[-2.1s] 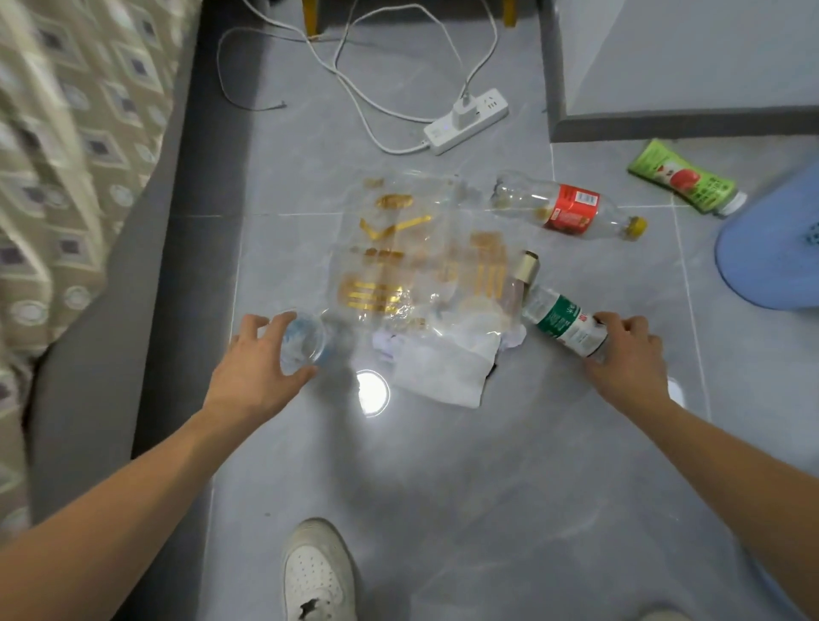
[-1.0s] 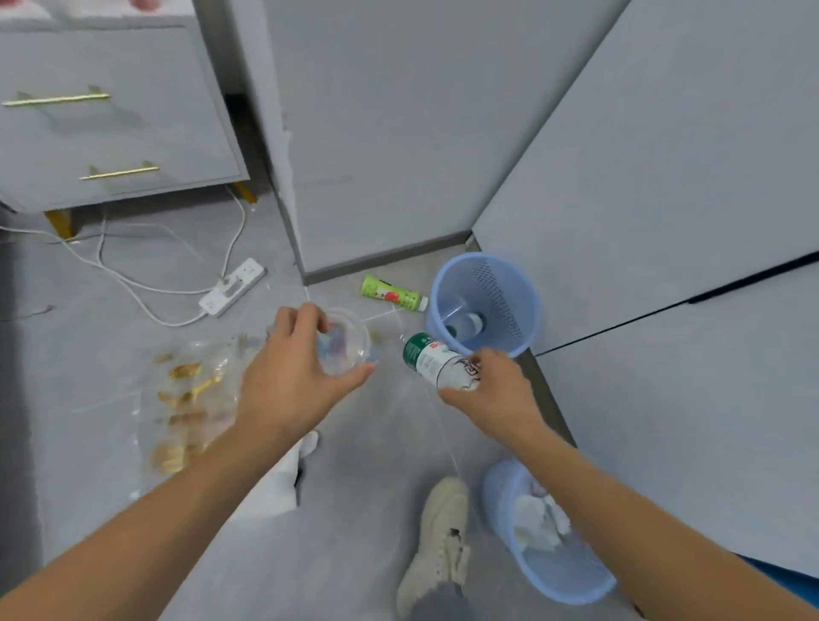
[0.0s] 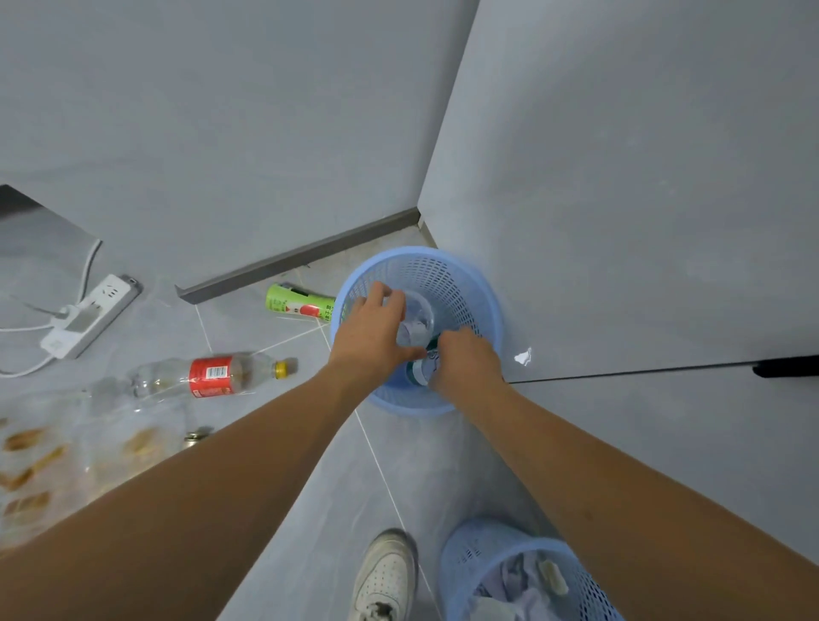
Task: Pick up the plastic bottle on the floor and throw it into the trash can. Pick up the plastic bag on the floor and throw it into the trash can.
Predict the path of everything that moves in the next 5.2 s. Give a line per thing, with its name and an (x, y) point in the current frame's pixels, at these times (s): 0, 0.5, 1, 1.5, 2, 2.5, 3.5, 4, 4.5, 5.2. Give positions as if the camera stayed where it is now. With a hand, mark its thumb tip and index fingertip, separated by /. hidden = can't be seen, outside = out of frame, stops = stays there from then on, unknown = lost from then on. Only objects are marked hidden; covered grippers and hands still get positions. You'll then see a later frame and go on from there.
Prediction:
clear plastic cup: (411, 316) (403, 288) stops
clear plastic bag with gold print: (28, 474) (28, 474) (28, 474) (28, 474) (28, 494) (23, 495) outside outside outside outside
left hand: (425, 352)/(399, 318) (319, 396)/(303, 367) outside outside outside outside outside outside outside outside
right hand: (439, 360)/(444, 354) (402, 381)/(414, 379) outside outside/(36, 599) (46, 502)/(84, 458) (59, 495)/(47, 498) outside outside outside outside

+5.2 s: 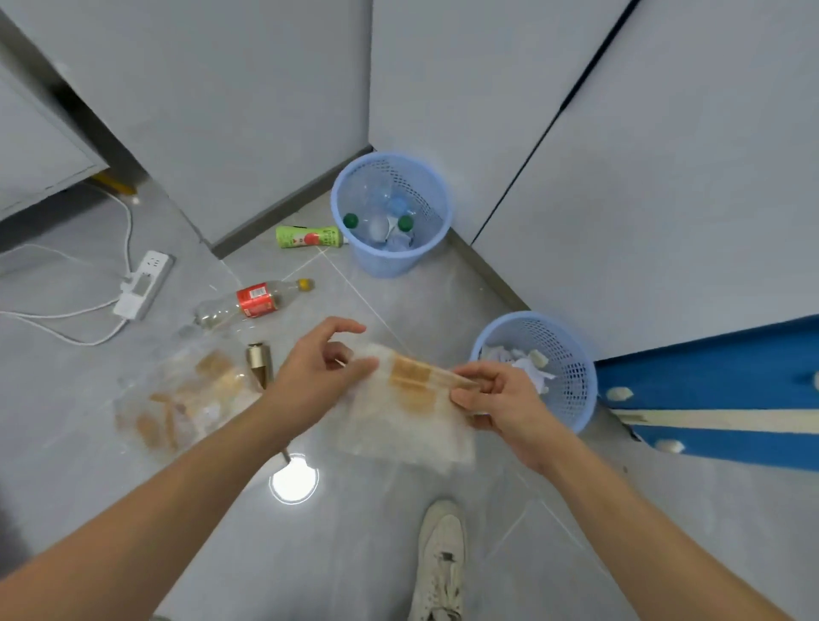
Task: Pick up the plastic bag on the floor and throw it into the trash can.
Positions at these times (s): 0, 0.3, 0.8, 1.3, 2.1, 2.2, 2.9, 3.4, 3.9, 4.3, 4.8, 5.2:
clear plastic bag with gold print: (407, 407) (550, 383) (519, 362) (505, 368) (521, 364) stops
clear plastic bag with gold print: (186, 399) (186, 399) (186, 399) (186, 399) (186, 399) (186, 399) (197, 397) (173, 395) (90, 403) (103, 403) (157, 416) (210, 374)
left hand: (374, 360)/(368, 333) (488, 369)/(492, 356) (516, 399)/(523, 369) (504, 403)/(503, 369) (182, 499)/(189, 488) (153, 513)/(156, 503) (147, 437)/(145, 432) (96, 461)/(107, 470) outside outside (91, 350)/(78, 336) (137, 389)/(154, 394)
right hand: (450, 398)/(449, 378) (590, 400)/(593, 388) (543, 390)/(533, 363) (517, 391)/(503, 372) (259, 454)/(246, 452) (233, 454)/(229, 441) (238, 392)/(233, 387) (163, 449)/(165, 429) (119, 339)/(135, 331) (169, 379)/(136, 330) (174, 397)/(167, 385) (228, 364)/(231, 348)

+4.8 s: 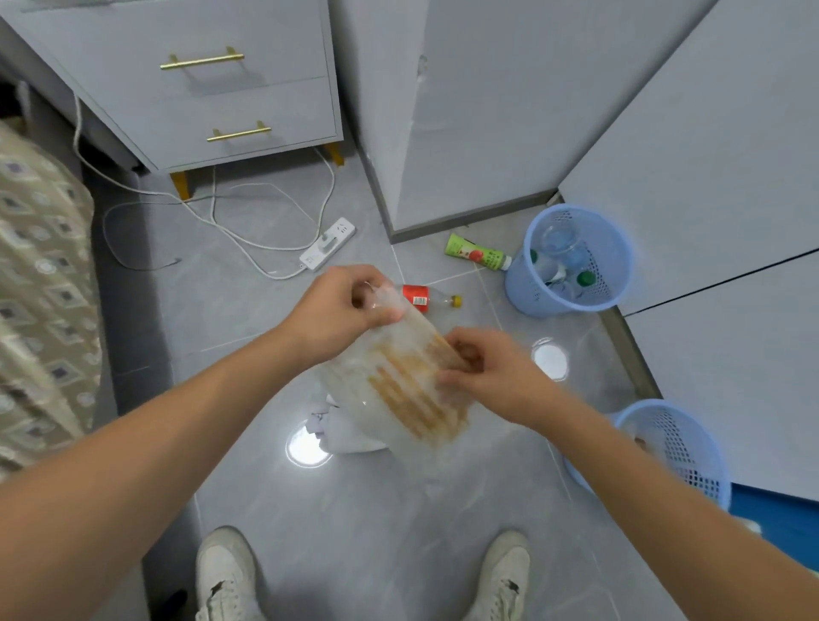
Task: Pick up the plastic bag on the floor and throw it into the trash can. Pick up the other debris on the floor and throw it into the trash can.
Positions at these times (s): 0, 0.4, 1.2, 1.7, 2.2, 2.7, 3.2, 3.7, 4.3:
clear plastic bag with gold print: (403, 382) (450, 365) (503, 410) (581, 440) (657, 476) (635, 464) (613, 447) (629, 448) (674, 442)
left hand: (403, 317)/(392, 301) (421, 359)/(418, 365) (485, 368)/(509, 369) (585, 416)/(591, 405) (635, 437)/(647, 421) (649, 495)/(650, 470) (610, 496)/(612, 474) (635, 484)/(624, 478) (573, 453)/(582, 432)
right hand: (440, 376)/(440, 365) (489, 367)/(491, 354) (568, 393)/(533, 392) (632, 445)/(639, 434) (708, 503)/(724, 509) (665, 484)/(668, 481) (604, 486)/(603, 457) (643, 488)/(628, 472) (633, 447)/(622, 430)

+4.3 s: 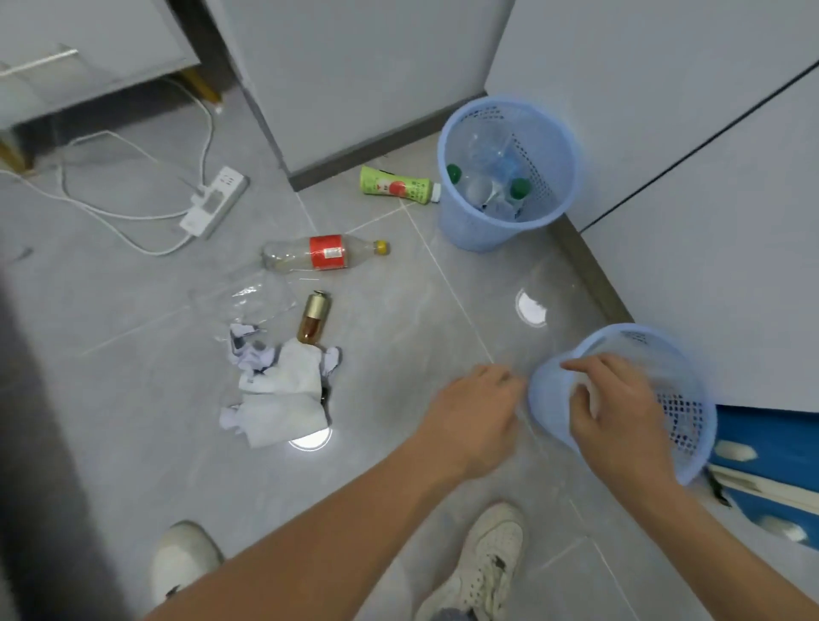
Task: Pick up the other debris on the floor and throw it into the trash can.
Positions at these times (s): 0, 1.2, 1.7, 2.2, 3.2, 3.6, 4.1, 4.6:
white paper tissue: (285, 397) (282, 398) (341, 366) (338, 381) (668, 400) (612, 437) (625, 437) (625, 437)
small crumpled paper ball: (232, 417) hidden (264, 404) (257, 409) (642, 395) hidden hidden hidden
small crumpled paper wad: (330, 361) (330, 361) (330, 361) (331, 359) (707, 386) (632, 417) (646, 409) hidden
left hand: (508, 409)/(520, 380) (257, 428)/(247, 399) (267, 416)/(260, 392) (257, 418)/(254, 405) (659, 417)/(656, 388) (610, 441)/(611, 401) (428, 418)/(419, 403) (239, 427)/(238, 409)
right hand: (584, 389)/(570, 369) (318, 394)/(307, 393) (371, 362)/(350, 344) (353, 363)/(342, 360) (705, 411)/(704, 399) (625, 435)/(626, 429) (490, 426)/(487, 419) (300, 408)/(300, 387)

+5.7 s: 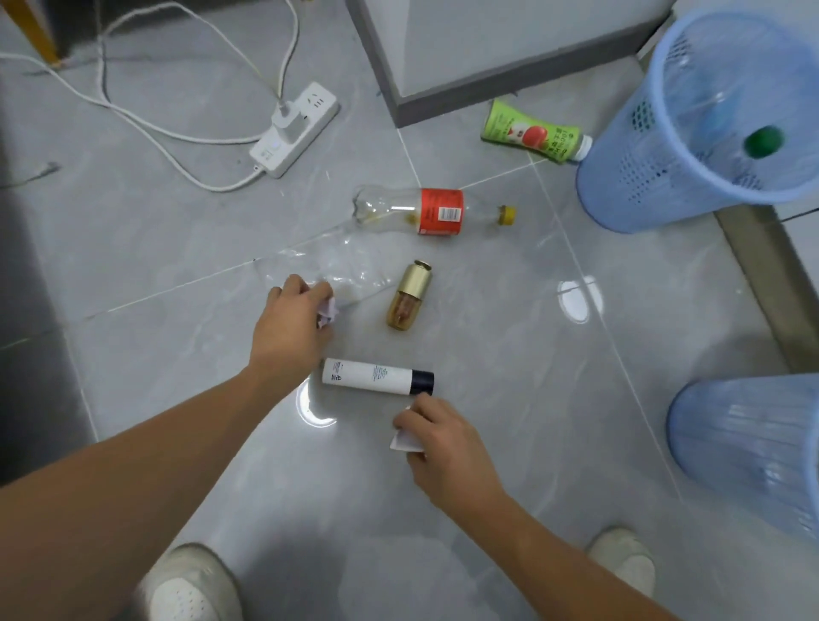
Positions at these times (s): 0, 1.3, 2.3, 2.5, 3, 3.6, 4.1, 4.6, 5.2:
large crumpled white paper: (321, 307) outside hidden hidden hidden hidden hidden hidden hidden
white and yellow paper scraps: (408, 435) outside hidden hidden hidden hidden hidden hidden hidden
white tube with black cap: (377, 378) (377, 378) (371, 379) (373, 379) (550, 247) (748, 94) (714, 131) (684, 164) (684, 164)
small amber bottle with gold cap: (409, 294) (409, 294) (405, 304) (411, 303) (686, 191) outside hidden hidden hidden
left hand: (319, 328)/(326, 311) outside (404, 416)/(418, 382) (398, 401)/(416, 375) (627, 237)/(616, 189) (798, 70)/(811, 37) (658, 108)/(656, 91) (494, 207)/(489, 165) (507, 221)/(502, 200)
right hand: (418, 448)/(400, 432) outside (439, 303)/(405, 280) (441, 308)/(426, 287) (682, 198)/(711, 169) outside (763, 36)/(766, 26) (535, 158)/(537, 121) (533, 164)/(541, 139)

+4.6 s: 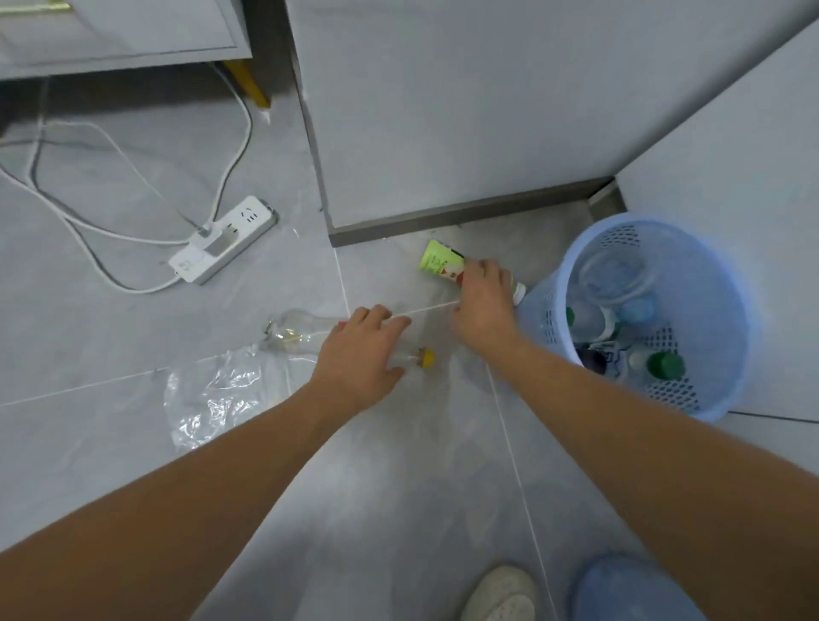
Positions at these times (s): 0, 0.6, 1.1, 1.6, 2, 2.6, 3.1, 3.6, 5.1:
red-label bottle with yellow cap: (343, 338) (332, 369) (644, 255) (679, 302) (675, 342) (606, 343) stops
green juice bottle with white cap: (463, 270) (439, 303) outside (718, 349) (727, 330) (681, 324) stops
small clear plastic bag: (224, 394) (224, 394) (224, 394) (224, 394) (224, 394) (224, 394) (224, 394) (210, 410) outside
left hand: (403, 368)/(406, 319) (406, 396)/(406, 369) outside/(796, 202) (772, 296)/(767, 256) (719, 382)/(751, 326) (534, 423)/(536, 335) (112, 516)/(100, 463) (182, 448)/(183, 411) outside
right hand: (460, 311)/(468, 272) (441, 338)/(457, 309) outside (738, 357)/(754, 335) (738, 313)/(737, 294) (659, 326)/(634, 282) (211, 461)/(208, 417) (248, 422)/(228, 391) outside

